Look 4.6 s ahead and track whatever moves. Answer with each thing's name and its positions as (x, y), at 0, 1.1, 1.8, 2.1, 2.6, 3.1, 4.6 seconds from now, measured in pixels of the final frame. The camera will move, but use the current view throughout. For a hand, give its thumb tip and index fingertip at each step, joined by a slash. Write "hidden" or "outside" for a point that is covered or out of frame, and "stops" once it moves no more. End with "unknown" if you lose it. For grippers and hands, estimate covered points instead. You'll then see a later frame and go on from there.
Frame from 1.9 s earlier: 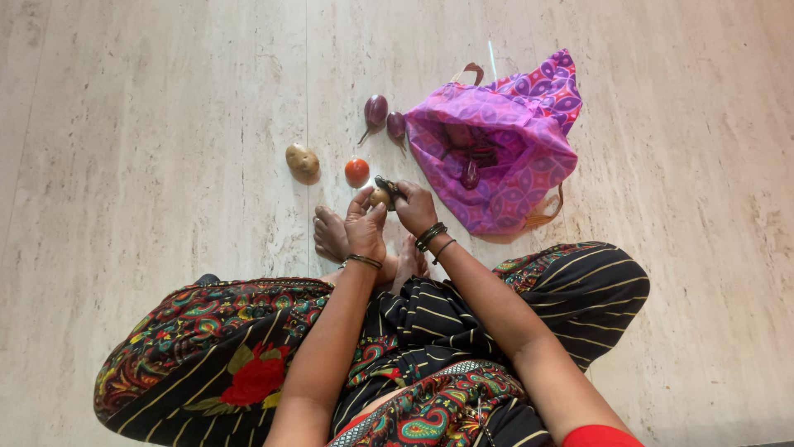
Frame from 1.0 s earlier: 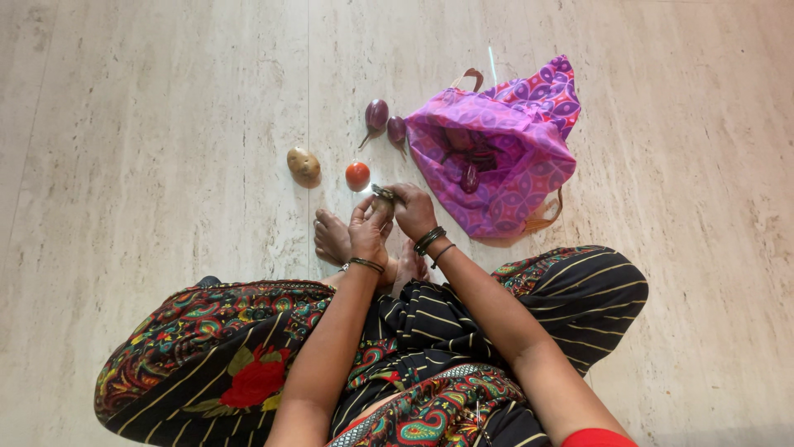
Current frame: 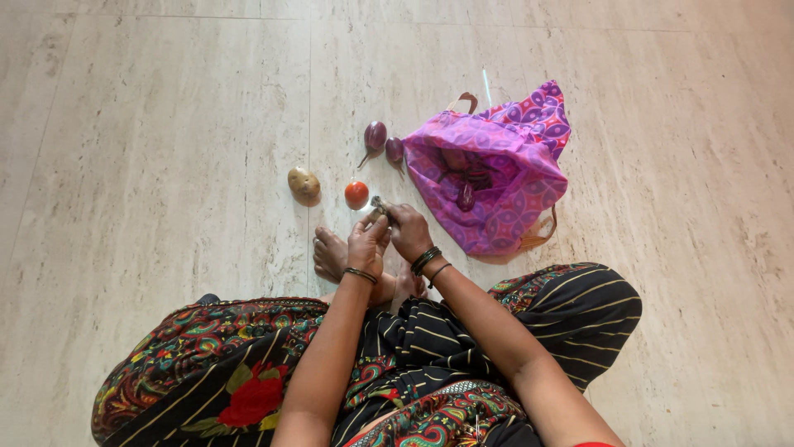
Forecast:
small dark patterned cloth: (380, 206) (372, 220) (368, 219) (371, 217) (368, 217) (371, 220) (389, 224)
left hand: (381, 219)/(376, 213) (368, 219)/(366, 222) (361, 220)/(368, 220) (361, 215)/(373, 217) (353, 215)/(364, 217) (357, 217)/(366, 219) (377, 227)/(370, 215)
right hand: (393, 219)/(384, 202) (387, 228)/(373, 212) (379, 224)/(369, 215) (385, 225)/(376, 215) (382, 224)/(373, 215) (385, 224)/(375, 214) (395, 227)/(386, 217)

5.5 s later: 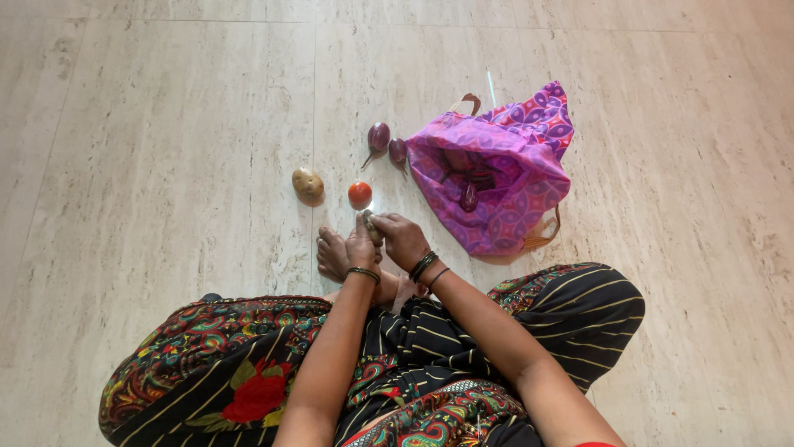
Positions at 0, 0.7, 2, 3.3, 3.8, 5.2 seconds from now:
small round potato: hidden (349, 229) hidden (374, 225) (378, 223) (387, 221)
small dark patterned cloth: (370, 223) (357, 231) (366, 227) (377, 221) (383, 216) (395, 218)
left hand: (360, 217)/(327, 231) (341, 212)/(320, 227) (357, 217)/(356, 228) (373, 222)/(377, 217) (374, 222)/(375, 211) (379, 222)/(362, 211)
right hand: (384, 229)/(371, 216) (377, 239)/(361, 230) (380, 230)/(367, 220) (385, 227)/(377, 213) (392, 222)/(384, 208) (399, 221)/(388, 211)

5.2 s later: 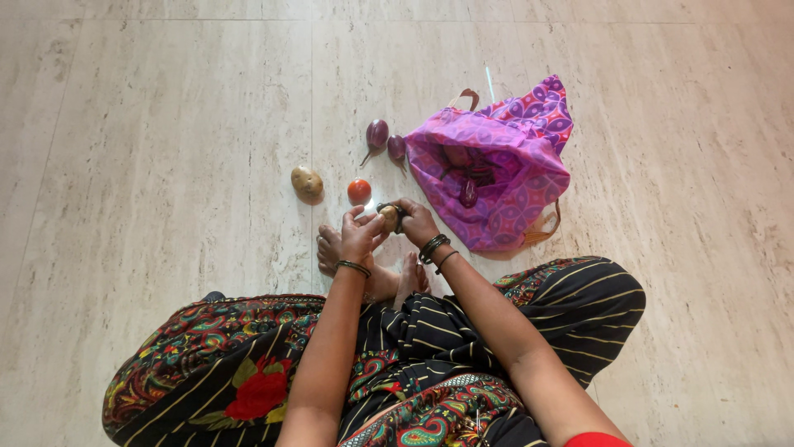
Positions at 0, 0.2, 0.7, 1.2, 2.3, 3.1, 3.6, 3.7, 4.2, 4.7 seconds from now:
small round potato: (388, 217) (387, 218) (382, 217) (381, 214) (374, 214) (372, 214) (375, 212) (376, 211) (360, 214) (361, 214)
small dark patterned cloth: (396, 214) (395, 213) (393, 209) (395, 211) (387, 210) (379, 208) (370, 208) (380, 202) (367, 211) (366, 211)
left hand: (381, 218)/(363, 207) (380, 218)/(362, 209) (378, 215)/(367, 207) (378, 215)/(371, 207) (376, 212)/(371, 204) (365, 207)/(363, 205) (358, 203)/(355, 199) (372, 208)/(372, 201) (375, 217)/(359, 201) (378, 215)/(362, 203)
right hand: (400, 216)/(389, 207) (402, 217)/(388, 207) (404, 213)/(390, 201) (404, 215)/(395, 203) (394, 214)/(390, 205) (388, 213)/(380, 203) (380, 216)/(375, 206) (390, 210)/(381, 197) (383, 217)/(371, 205) (386, 219)/(369, 206)

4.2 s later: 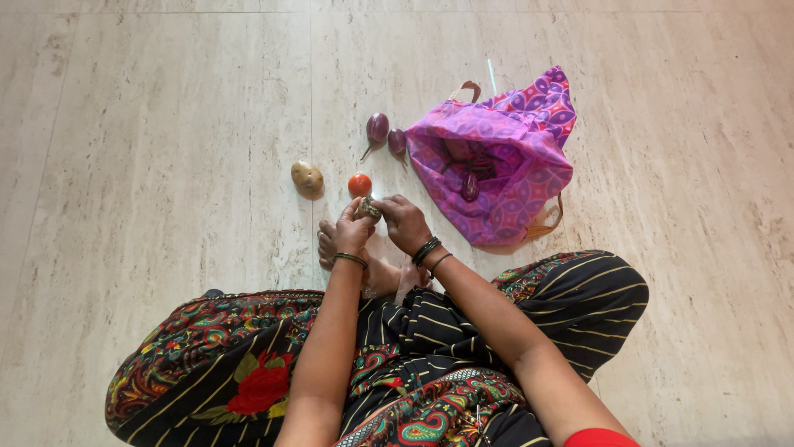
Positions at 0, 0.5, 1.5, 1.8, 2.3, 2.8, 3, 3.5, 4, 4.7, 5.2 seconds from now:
small round potato: (362, 210) (363, 210) (367, 208) (384, 206) (381, 208) (380, 210) (378, 212) (379, 211) (380, 207) (371, 209) (374, 210)
small dark patterned cloth: (370, 207) (369, 206) (371, 205) (382, 197) (388, 200) (385, 201) stops
left hand: (378, 213)/(362, 197) (381, 211)/(365, 199) (381, 210)/(367, 193) (393, 215)/(379, 202) (392, 216)/(381, 199) (389, 218)/(379, 201) (389, 218)/(372, 207) (387, 217)/(373, 206) (385, 214)/(375, 202) (373, 208)/(363, 202) (377, 208)/(371, 202)

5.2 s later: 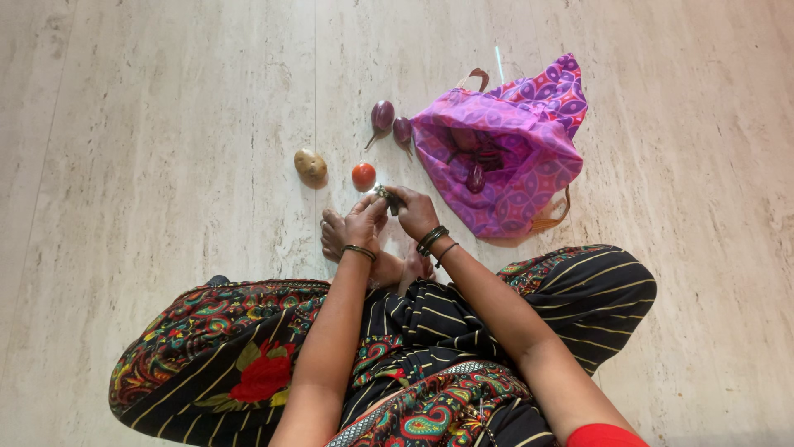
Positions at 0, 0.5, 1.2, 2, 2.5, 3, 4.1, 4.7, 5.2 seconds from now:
small dark patterned cloth: (388, 197) (389, 198) (387, 203) (392, 195) (389, 191) (389, 191) (381, 199) (382, 185) (383, 178)
left hand: (381, 200)/(376, 194) (384, 201)/(376, 197) (371, 198)/(368, 198) (390, 204)/(386, 193) (391, 203)/(388, 193) (392, 203)/(391, 194) (394, 211)/(385, 195) (384, 202)/(369, 184) (382, 196)/(374, 180)

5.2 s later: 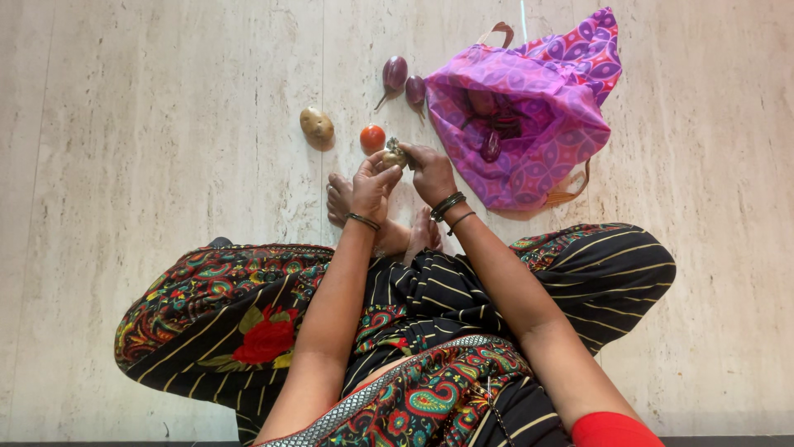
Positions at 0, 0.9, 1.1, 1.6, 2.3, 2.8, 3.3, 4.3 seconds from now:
small round potato: (391, 160) (387, 147) (360, 114) (363, 110) (367, 105) stops
small dark patterned cloth: (397, 150) (408, 159) (406, 167) (411, 179) (472, 152) (509, 135) (452, 179) (395, 180)
small purple eggplant: (491, 145) (491, 145) (491, 145) (491, 145) hidden hidden (447, 196) hidden
left hand: (395, 169)/(387, 152) (399, 160)/(380, 130) (368, 128)/(352, 99) (358, 113)/(352, 98) (369, 157)/(366, 130) (423, 224)/(424, 181) (446, 215)/(442, 173) (378, 158)/(368, 166)
right hand: (415, 161)/(400, 142) (412, 166)/(404, 148) (419, 176)/(404, 156) (421, 182)/(406, 169) (510, 132)/(500, 119) (505, 135)/(507, 123) (450, 178)/(435, 183) (399, 193)/(392, 171)

